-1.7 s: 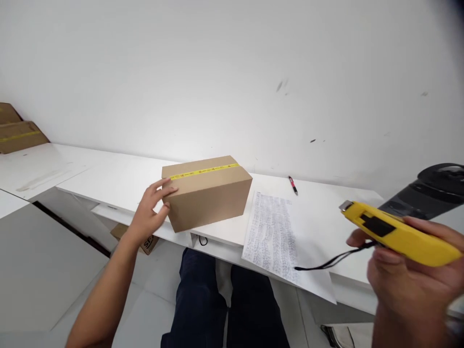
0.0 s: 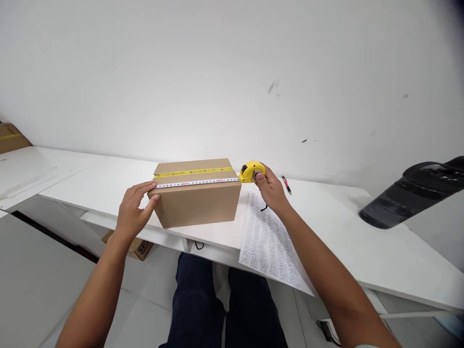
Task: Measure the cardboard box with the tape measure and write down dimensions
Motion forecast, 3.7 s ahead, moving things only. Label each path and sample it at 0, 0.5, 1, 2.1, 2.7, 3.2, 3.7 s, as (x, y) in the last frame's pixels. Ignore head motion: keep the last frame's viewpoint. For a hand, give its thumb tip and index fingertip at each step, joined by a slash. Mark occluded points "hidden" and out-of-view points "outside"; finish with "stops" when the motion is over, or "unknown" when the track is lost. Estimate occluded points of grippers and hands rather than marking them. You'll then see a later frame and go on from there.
cardboard box with yellow tape: (196, 192) (196, 192) (196, 192) (198, 259) (221, 232) stops
yellow tape measure: (252, 172) (255, 215) (248, 184) (253, 219) (293, 211) (268, 219) (287, 206)
left hand: (156, 196)/(156, 184) (169, 242)/(177, 240) (170, 227)/(151, 215) (205, 164)/(193, 172) (243, 228)/(238, 211) (168, 233)/(171, 235) (153, 226)/(158, 221)
right hand: (258, 172)/(251, 164) (261, 217)/(256, 214) (247, 195)/(250, 187) (265, 226)/(255, 220) (308, 224)/(285, 222) (290, 223)/(267, 213) (301, 207)/(287, 196)

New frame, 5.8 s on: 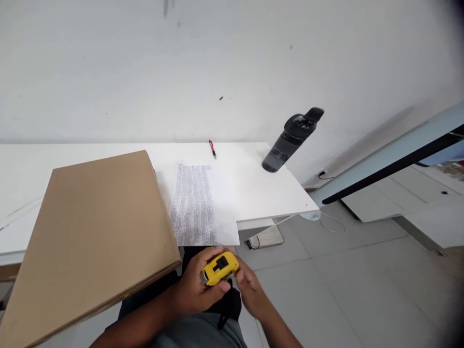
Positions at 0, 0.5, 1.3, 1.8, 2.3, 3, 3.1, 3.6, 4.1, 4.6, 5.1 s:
yellow tape measure: (220, 268) (200, 204) (193, 188) (197, 191) (194, 191) (194, 191) (194, 192) (193, 190) stops
red and black pen: (212, 149) (212, 149) (227, 161) (226, 164) stops
left hand: (225, 289)/(220, 250) (205, 209)/(203, 196) (196, 188)/(195, 184) (200, 194)/(201, 185) (200, 197)/(199, 183) (200, 196)/(197, 178) (199, 195)/(196, 177) (199, 194)/(194, 185) (198, 192)/(186, 188) stops
right hand: (240, 273)/(219, 270) (210, 159)/(214, 157) (213, 160)/(213, 161) (212, 159)/(210, 167) (209, 164)/(213, 172) (210, 163)/(213, 171) stops

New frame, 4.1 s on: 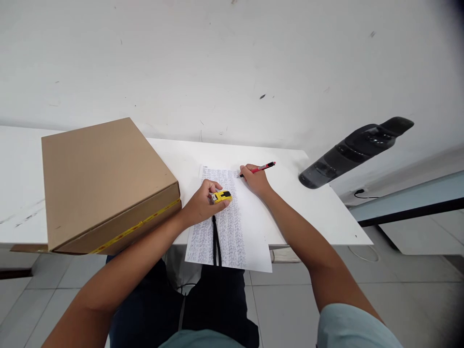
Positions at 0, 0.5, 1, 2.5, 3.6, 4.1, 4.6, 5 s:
yellow tape measure: (221, 196) (221, 197) (221, 195) (182, 192) (177, 161) (189, 168) (178, 311) (206, 205)
red and black pen: (258, 169) (259, 169) (258, 170) hidden (248, 189) stops
left hand: (228, 202)/(213, 195) (229, 204)/(212, 196) (227, 202)/(209, 192) outside (37, 254)/(60, 219) outside (128, 311)/(130, 312) (157, 225)/(121, 196)
right hand: (242, 167)/(242, 176) (243, 167)/(244, 176) (243, 163)/(244, 174) (184, 205)/(180, 165) (180, 163)/(174, 144) (176, 169)/(187, 148) outside/(167, 247) (205, 195)/(205, 185)

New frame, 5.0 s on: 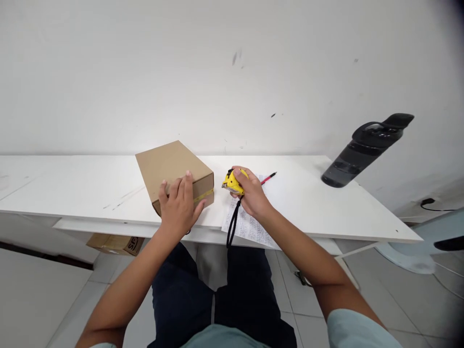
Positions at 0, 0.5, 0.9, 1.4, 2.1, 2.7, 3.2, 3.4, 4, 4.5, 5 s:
cardboard box with yellow tape: (174, 177) (160, 188) (158, 185) (166, 191) stops
yellow tape measure: (234, 182) (259, 198) (262, 205) (218, 223) (240, 174) (228, 179) (228, 181) (231, 178) (229, 179) (235, 185) (252, 171)
left hand: (203, 198)/(189, 172) (119, 210)/(128, 189) (118, 188)/(121, 176) (186, 241)/(185, 234) (99, 195)/(99, 193) (125, 206)/(117, 195) (221, 206)/(220, 181) (206, 200)/(209, 184) (112, 207)/(115, 201) (217, 213)/(216, 194) (103, 180)/(103, 176)
right hand: (234, 170)/(233, 172) (251, 186)/(256, 194) (252, 197)/(255, 199) (214, 216)/(212, 210) (239, 171)/(239, 162) (226, 177)/(222, 170) (228, 179)/(224, 172) (229, 178)/(226, 170) (225, 178)/(219, 173) (235, 177)/(236, 170) (244, 176)/(247, 163)

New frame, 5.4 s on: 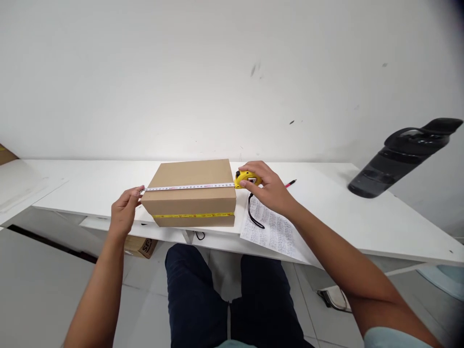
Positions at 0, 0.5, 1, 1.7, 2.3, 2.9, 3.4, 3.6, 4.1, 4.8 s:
cardboard box with yellow tape: (191, 192) (191, 192) (191, 192) (191, 192) (198, 188) (212, 178) (200, 172) (207, 174) (203, 208) (201, 200)
yellow tape measure: (247, 179) (247, 179) (249, 182) (233, 252) (248, 200) (257, 197) (254, 211) (239, 216) (244, 271) (240, 214)
left hand: (137, 192)/(142, 189) (146, 198)/(148, 189) (140, 206)/(140, 203) (226, 278)/(215, 269) (180, 224)/(169, 215) (191, 211)/(183, 192) (183, 191)/(166, 172) (201, 149)/(194, 132) (235, 167)/(239, 157) (223, 241)/(227, 228)
right hand: (242, 181)/(238, 172) (242, 181)/(238, 173) (245, 186)/(241, 176) (232, 260)/(225, 224) (250, 207)/(235, 178) (245, 202)/(248, 161) (246, 217)/(233, 181) (230, 220)/(219, 194) (233, 269)/(208, 215) (237, 215)/(240, 176)

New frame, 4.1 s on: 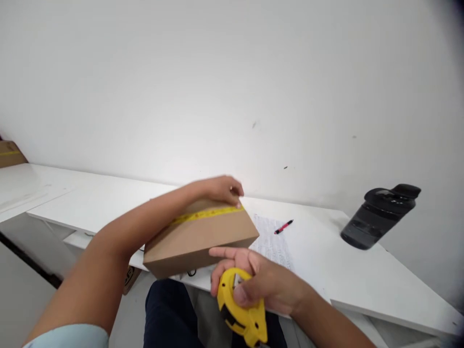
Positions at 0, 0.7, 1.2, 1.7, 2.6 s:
yellow tape measure: (241, 304) (241, 244) (271, 241) (228, 229) (227, 230)
left hand: (238, 200)/(241, 191) (224, 268)/(229, 255) (186, 181)/(186, 182) (191, 187)/(194, 193) (210, 193)/(196, 195)
right hand: (233, 296)/(209, 242) (238, 244)/(242, 209) (254, 242)/(286, 225) (219, 235)/(217, 225) (219, 236)/(214, 223)

